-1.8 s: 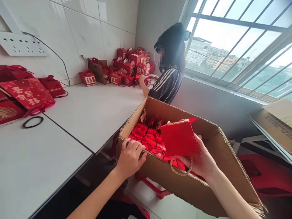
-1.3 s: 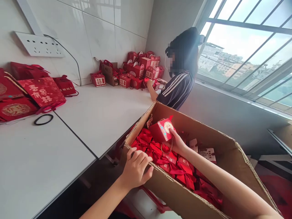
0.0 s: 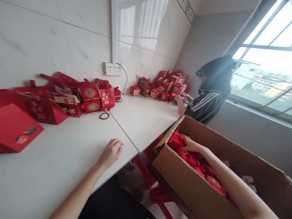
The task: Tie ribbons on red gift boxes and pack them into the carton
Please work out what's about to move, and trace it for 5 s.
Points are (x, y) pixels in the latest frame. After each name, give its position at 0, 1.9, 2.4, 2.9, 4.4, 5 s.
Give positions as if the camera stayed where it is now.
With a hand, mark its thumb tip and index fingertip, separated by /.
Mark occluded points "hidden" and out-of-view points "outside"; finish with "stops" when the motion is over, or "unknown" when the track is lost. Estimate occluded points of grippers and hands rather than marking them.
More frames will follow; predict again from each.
red triangular gift box with clear window: (16, 128) (25, 164) (39, 157) (19, 159) (74, 144) (74, 149)
left hand: (121, 145)/(124, 146) (44, 176)/(22, 175) (41, 176)/(32, 164) (48, 174)/(51, 163) (77, 148)/(74, 133) (65, 148)/(66, 137)

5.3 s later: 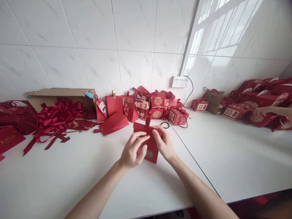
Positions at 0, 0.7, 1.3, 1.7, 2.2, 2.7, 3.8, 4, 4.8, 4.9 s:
red triangular gift box with clear window: (147, 143) (148, 151) stops
left hand: (144, 144)/(148, 135) (144, 130)/(148, 129) (146, 133)/(149, 126) (146, 133)/(149, 126) (147, 132)/(148, 126) (146, 132)/(148, 125) (147, 133)/(147, 135) stops
right hand: (152, 130)/(150, 130) (147, 136)/(152, 133) (152, 133)/(150, 132) stops

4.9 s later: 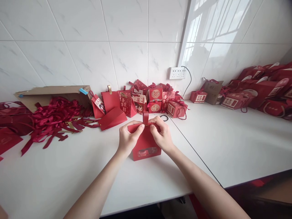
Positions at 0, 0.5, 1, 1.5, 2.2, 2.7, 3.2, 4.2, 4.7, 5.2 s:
red triangular gift box with clear window: (146, 144) (146, 144) (146, 144) (146, 144) (146, 144) (155, 125) (159, 128) (150, 121) (152, 129) (152, 125)
left hand: (143, 124)/(144, 126) (143, 124)/(144, 126) (143, 124)/(144, 126) (142, 125)/(144, 126) (144, 125)/(144, 125) (145, 128)/(136, 116) (155, 147)/(140, 121) (133, 130)/(134, 120) (146, 145)/(139, 133) (145, 140)/(138, 126)
right hand: (151, 125)/(148, 127) (151, 124)/(148, 126) (148, 123)/(147, 127) (150, 125)/(149, 128) (149, 124)/(148, 126) (172, 112)/(171, 114) (170, 115)/(162, 114) (167, 111)/(165, 119) (168, 113)/(165, 122) (167, 111)/(162, 115)

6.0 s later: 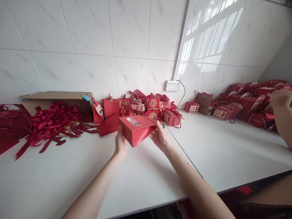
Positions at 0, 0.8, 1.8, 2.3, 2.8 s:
red triangular gift box with clear window: (138, 129) (151, 159) outside hidden hidden
right hand: (156, 120)/(152, 120) (191, 171)/(188, 169) unknown

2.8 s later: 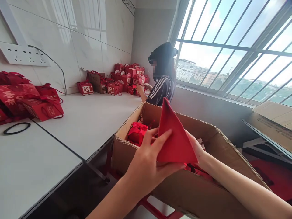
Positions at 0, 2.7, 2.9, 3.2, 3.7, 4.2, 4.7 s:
red triangular gift box with clear window: (175, 139) outside outside outside outside (2, 186) outside
left hand: (181, 162)/(167, 127) (126, 168)/(123, 151) (32, 176)/(42, 162) outside outside outside outside

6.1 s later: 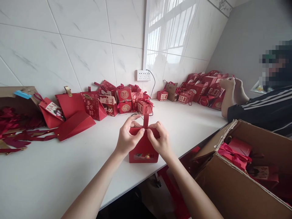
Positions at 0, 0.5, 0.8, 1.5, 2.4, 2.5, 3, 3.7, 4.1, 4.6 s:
red triangular gift box with clear window: (144, 146) (144, 146) (146, 144) (169, 139) (180, 162) (191, 169) outside outside outside (290, 214)
left hand: (144, 129)/(141, 117) (143, 129)/(141, 127) (143, 130)/(142, 126) (160, 153)/(149, 126) (156, 152)/(166, 152) (160, 168)/(173, 150) outside outside/(267, 209) unknown
right hand: (149, 129)/(148, 132) (150, 134)/(157, 123) (155, 136)/(156, 133) (186, 141)/(182, 141) (211, 150)/(197, 152) (232, 158)/(215, 162) unknown

